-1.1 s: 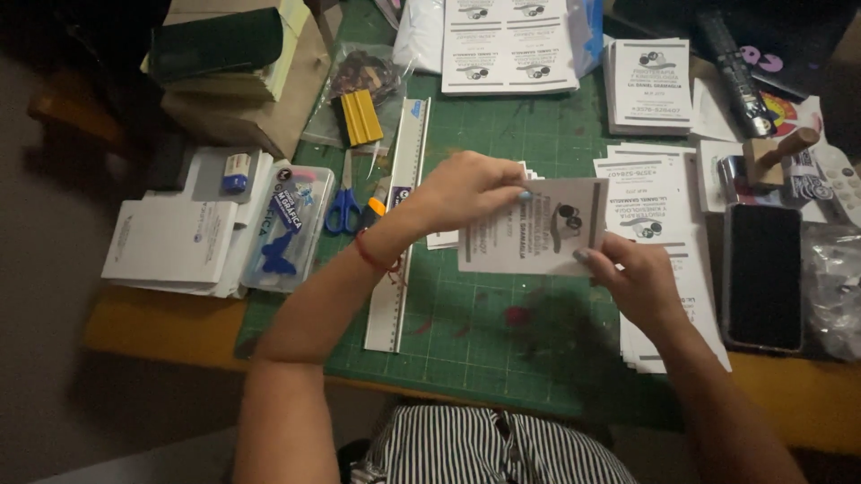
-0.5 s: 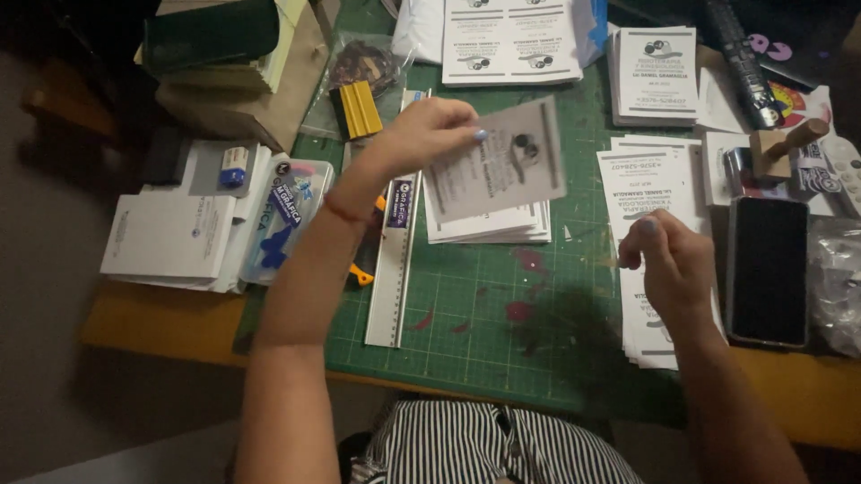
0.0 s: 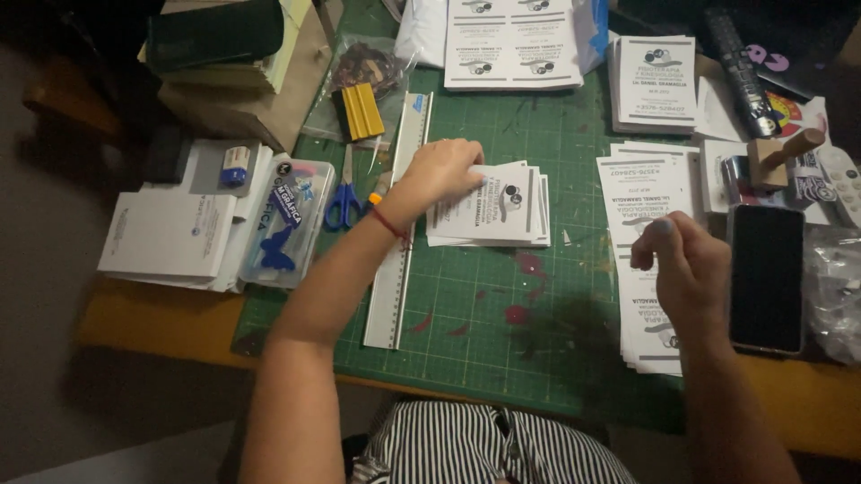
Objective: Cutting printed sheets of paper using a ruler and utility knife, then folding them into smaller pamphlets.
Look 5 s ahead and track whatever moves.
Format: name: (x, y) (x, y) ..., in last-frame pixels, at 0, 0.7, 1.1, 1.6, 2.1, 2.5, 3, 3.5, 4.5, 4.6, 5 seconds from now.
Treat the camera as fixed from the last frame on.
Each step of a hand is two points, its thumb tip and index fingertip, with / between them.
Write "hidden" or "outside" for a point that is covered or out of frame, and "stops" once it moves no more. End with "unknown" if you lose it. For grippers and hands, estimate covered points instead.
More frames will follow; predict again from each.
white printed flyer: (482, 203) (473, 179) stops
pair of white printed flyers: (648, 204) (648, 204) (648, 204) (660, 208) (672, 223) (683, 229) (553, 200) (538, 249) (549, 249) (565, 230) (577, 221)
left hand: (479, 174)/(476, 169) (533, 174)/(530, 148) (666, 286)/(656, 200) (670, 283)/(663, 204) (672, 275)/(673, 221) (666, 235)/(674, 221) (506, 195)/(517, 168) (514, 238)/(527, 190) (514, 241)/(521, 221) (510, 231)/(515, 183) (505, 214)/(513, 195)
right hand: (656, 222)/(639, 253) (689, 216)/(658, 248) (690, 217)/(660, 249) (673, 229)/(653, 256) (666, 229)/(645, 256) (681, 271)/(694, 260) (649, 257)/(665, 230) (577, 255)/(565, 262) (574, 267)/(579, 236) (594, 249)/(599, 223) (611, 233)/(606, 219)

